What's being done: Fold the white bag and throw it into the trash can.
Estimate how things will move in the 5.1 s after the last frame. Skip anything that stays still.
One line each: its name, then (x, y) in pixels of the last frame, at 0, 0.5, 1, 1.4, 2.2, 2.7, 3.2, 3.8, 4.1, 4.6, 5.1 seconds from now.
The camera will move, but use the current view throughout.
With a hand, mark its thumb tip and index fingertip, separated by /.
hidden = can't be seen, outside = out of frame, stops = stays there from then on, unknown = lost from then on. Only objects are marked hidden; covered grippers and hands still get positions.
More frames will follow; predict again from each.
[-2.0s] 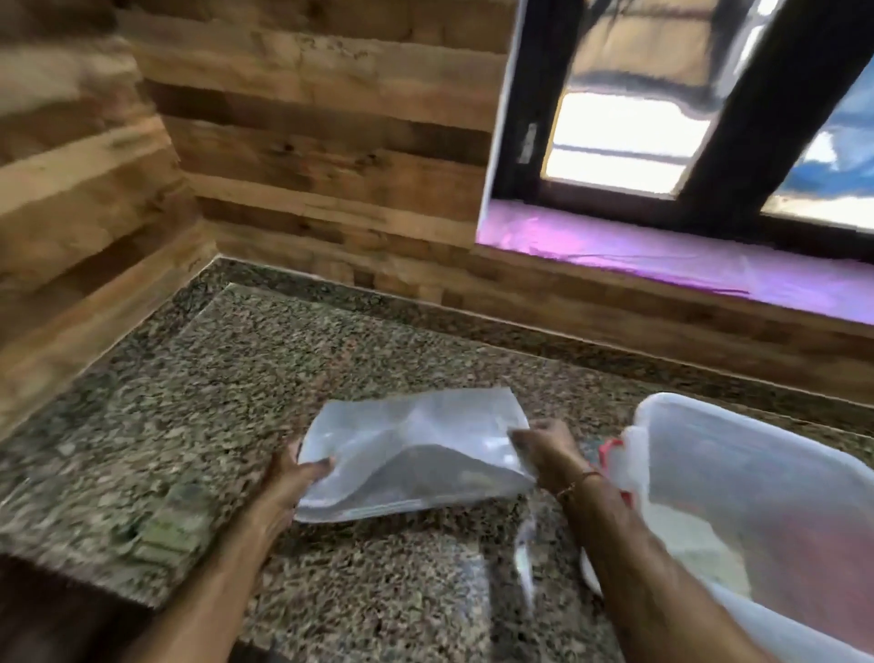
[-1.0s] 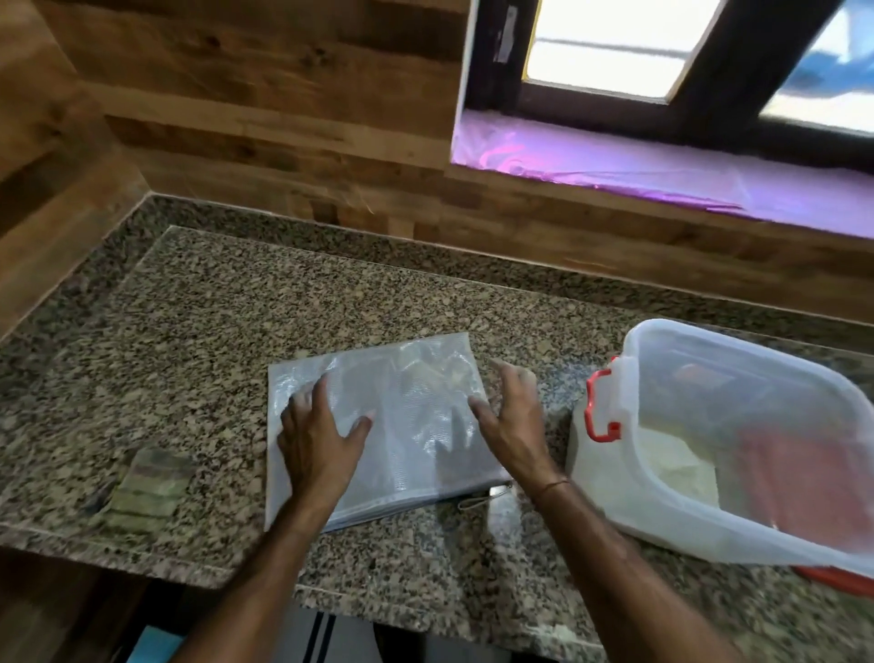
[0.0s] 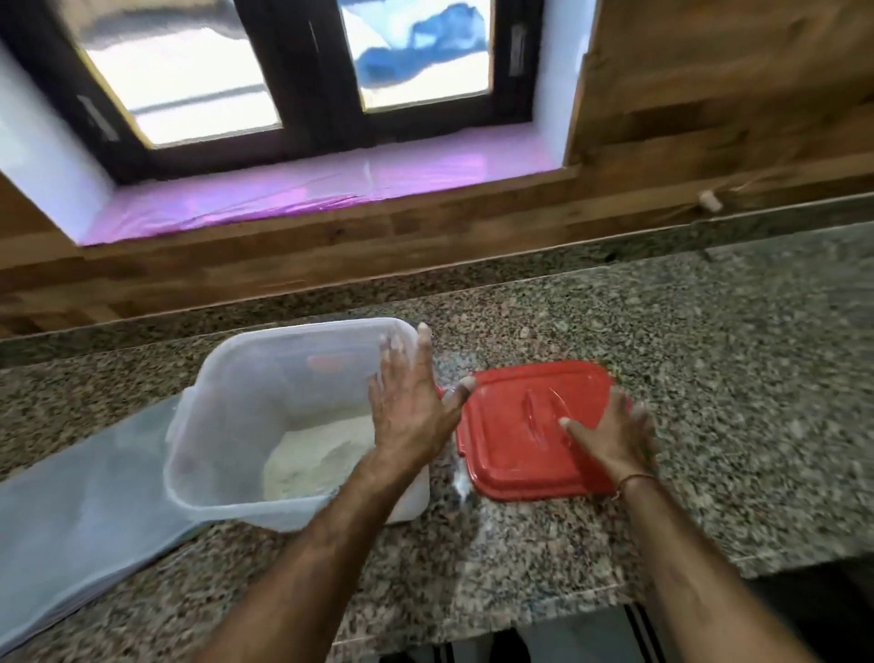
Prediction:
translucent plastic box: (294, 427) (294, 427) (294, 427) (294, 427) (294, 427) (294, 427) (294, 427) (334, 473) (334, 373) (340, 345) (347, 329)
red plastic lid: (539, 428) (518, 432) (564, 344) (346, 366) (334, 402) (334, 403) (321, 409) (318, 378) (313, 289) (314, 265) (316, 259)
left hand: (476, 374)/(420, 320) (477, 366)/(418, 315) (436, 324)/(417, 320) (183, 367)/(171, 337) (203, 414)/(174, 391) (207, 425)/(165, 424) (192, 425)/(159, 398) (210, 388)/(209, 393) (226, 286)/(231, 303) (240, 257)/(240, 269) (121, 442)/(87, 447)
right hand: (558, 423)/(609, 398) (562, 410)/(591, 406) (645, 350)/(646, 336) (413, 354)/(439, 324) (374, 379)/(404, 337) (379, 389)/(424, 383) (390, 375)/(423, 347) (376, 345)/(402, 357) (365, 259)/(390, 283) (366, 231)/(388, 252) (288, 418)/(295, 420)

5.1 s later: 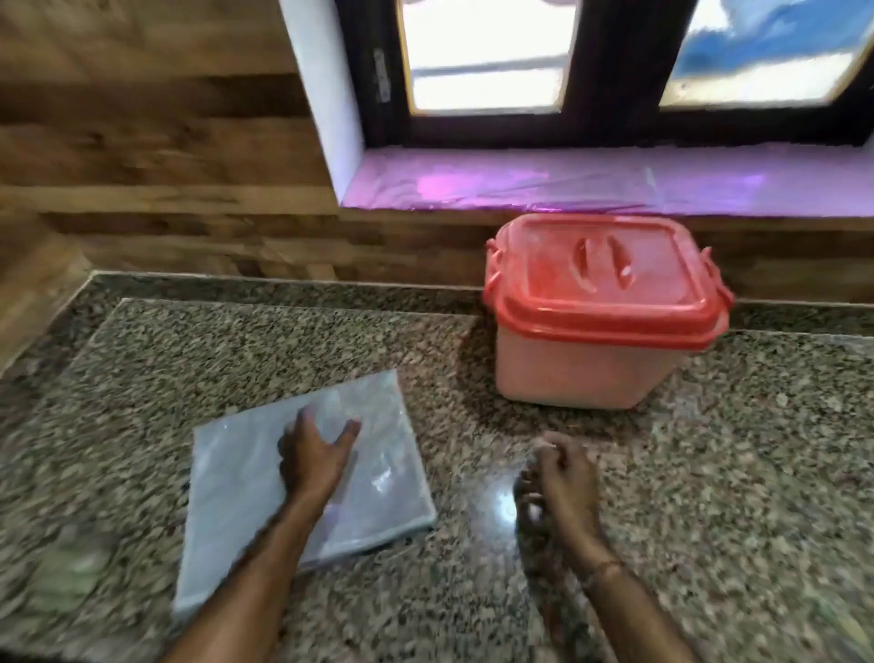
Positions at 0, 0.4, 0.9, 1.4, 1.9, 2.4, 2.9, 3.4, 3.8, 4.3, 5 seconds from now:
white plastic bag: (303, 481) (317, 482) (374, 516) (365, 526) (346, 416) (365, 532) (389, 544) (377, 521) (356, 433) (340, 536) outside
left hand: (357, 420)/(316, 412) (263, 529)/(215, 496) (295, 490)/(275, 455) (292, 477)/(276, 489) (239, 416)/(227, 449) (299, 570)/(253, 508) (340, 552)/(306, 524) (325, 510)/(325, 507) (285, 463)/(289, 479) (273, 593)/(280, 596) outside
right hand: (537, 444)/(537, 446) (394, 495)/(410, 485) (414, 525)/(423, 525) (419, 527)/(436, 552) (426, 419)/(425, 439) (452, 544)/(474, 553) (406, 563)/(409, 549) (410, 518)/(406, 521) (393, 462)/(395, 494) (376, 530)/(378, 542) outside

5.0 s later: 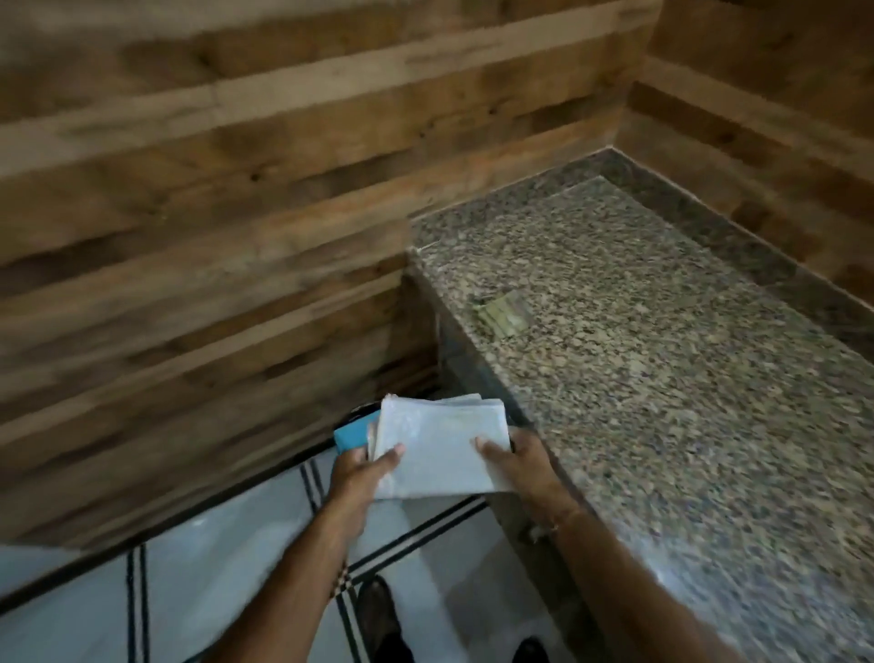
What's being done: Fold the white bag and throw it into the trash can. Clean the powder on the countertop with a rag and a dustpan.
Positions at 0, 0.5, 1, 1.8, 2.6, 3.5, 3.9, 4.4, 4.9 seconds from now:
white plastic bag: (440, 446) (348, 476) (341, 486) (372, 447) stops
blue dustpan: (355, 433) (355, 433) (380, 437) (436, 461) (479, 457) (589, 635) outside outside outside
greenish rag: (503, 316) (503, 316) (503, 316) (503, 316) (503, 316) (696, 526) (757, 567) (738, 478) (813, 492)
left hand: (402, 452)/(399, 450) (309, 455)/(307, 466) (323, 475)/(319, 484) (357, 453)/(354, 454) (480, 361)/(461, 337) (679, 535)/(698, 525) (751, 592)/(757, 569) (746, 495)/(726, 457) (827, 503)/(808, 466)
right hand: (475, 439)/(479, 448) (382, 457)/(388, 458) (378, 482)/(395, 474) (431, 503)/(441, 507) (486, 482)/(486, 506) outside outside outside outside

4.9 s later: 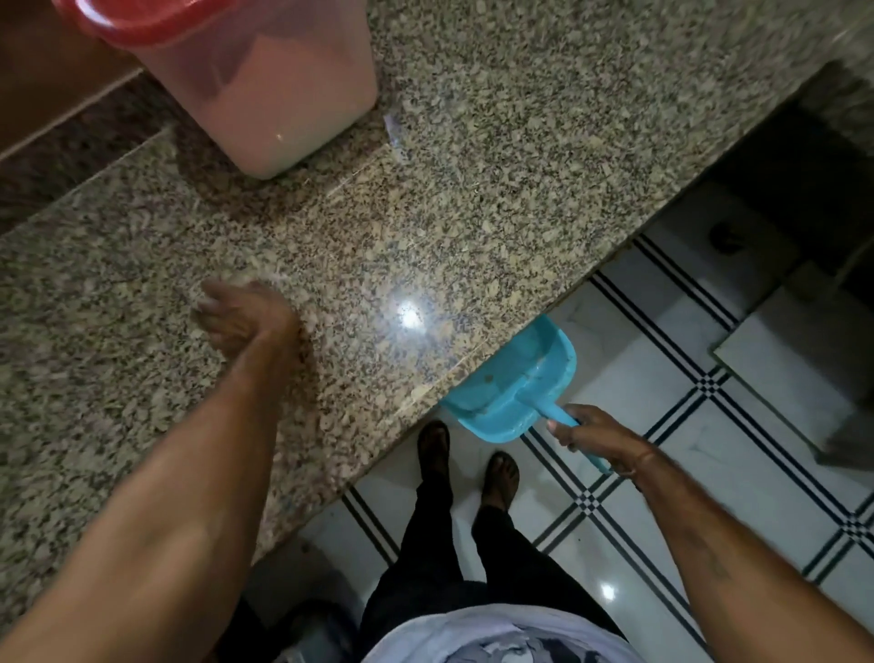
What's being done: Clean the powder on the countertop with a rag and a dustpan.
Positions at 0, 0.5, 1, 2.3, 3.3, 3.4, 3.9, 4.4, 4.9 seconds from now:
blue dustpan: (513, 383) (526, 369) (549, 359) (606, 301) (552, 365) (547, 367) (543, 365) (539, 370) (560, 357)
greenish rag: (235, 290) (301, 179) (373, 129) (600, 202) (477, 315) (461, 304) (373, 324) (333, 398) (494, 284)
left hand: (244, 284)/(208, 288) (306, 193)/(279, 184) (390, 147)/(366, 131) (594, 210)/(588, 223) (477, 329)/(493, 329) (456, 296)/(474, 301) (375, 320)/(379, 315) (335, 414)/(325, 387) (481, 302)/(474, 288)
right hand: (546, 425)/(550, 431) (543, 408)/(546, 415) (563, 411)/(562, 418) (631, 348)/(637, 357) (571, 433)/(567, 435) (568, 435)/(561, 438) (585, 418)/(581, 423) (593, 408)/(599, 421) (603, 394)/(611, 402)

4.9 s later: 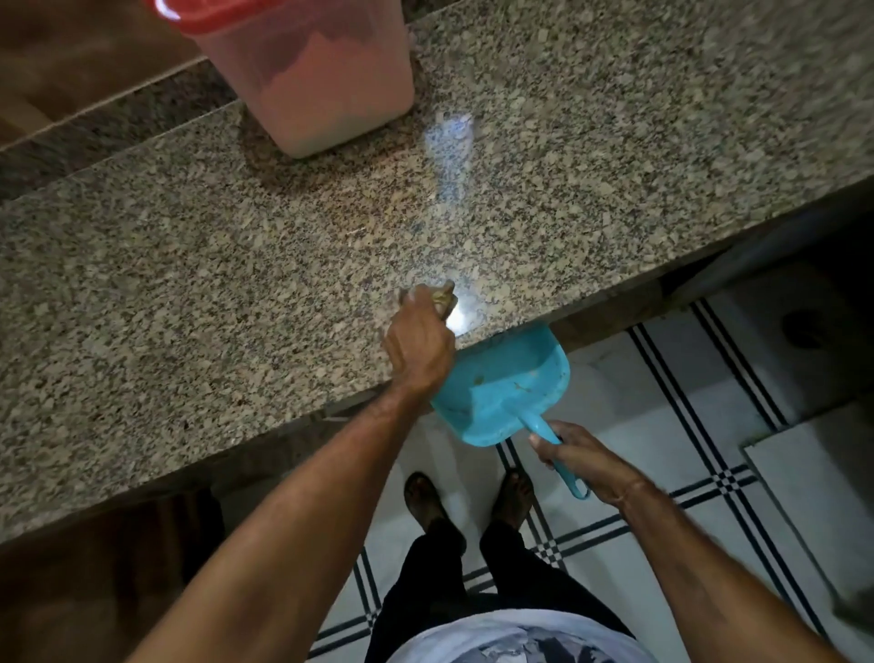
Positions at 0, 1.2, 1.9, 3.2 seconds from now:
blue dustpan: (500, 387) (508, 375) (478, 399) (462, 395)
greenish rag: (438, 298) (470, 273) (451, 326) (457, 340)
left hand: (430, 312)/(430, 297) (475, 278)/(484, 285) (454, 350)/(459, 317) (456, 351)/(450, 334)
right hand: (529, 436)/(533, 446) (524, 432)/(521, 432) (503, 455)/(502, 456) (482, 438)/(481, 445)

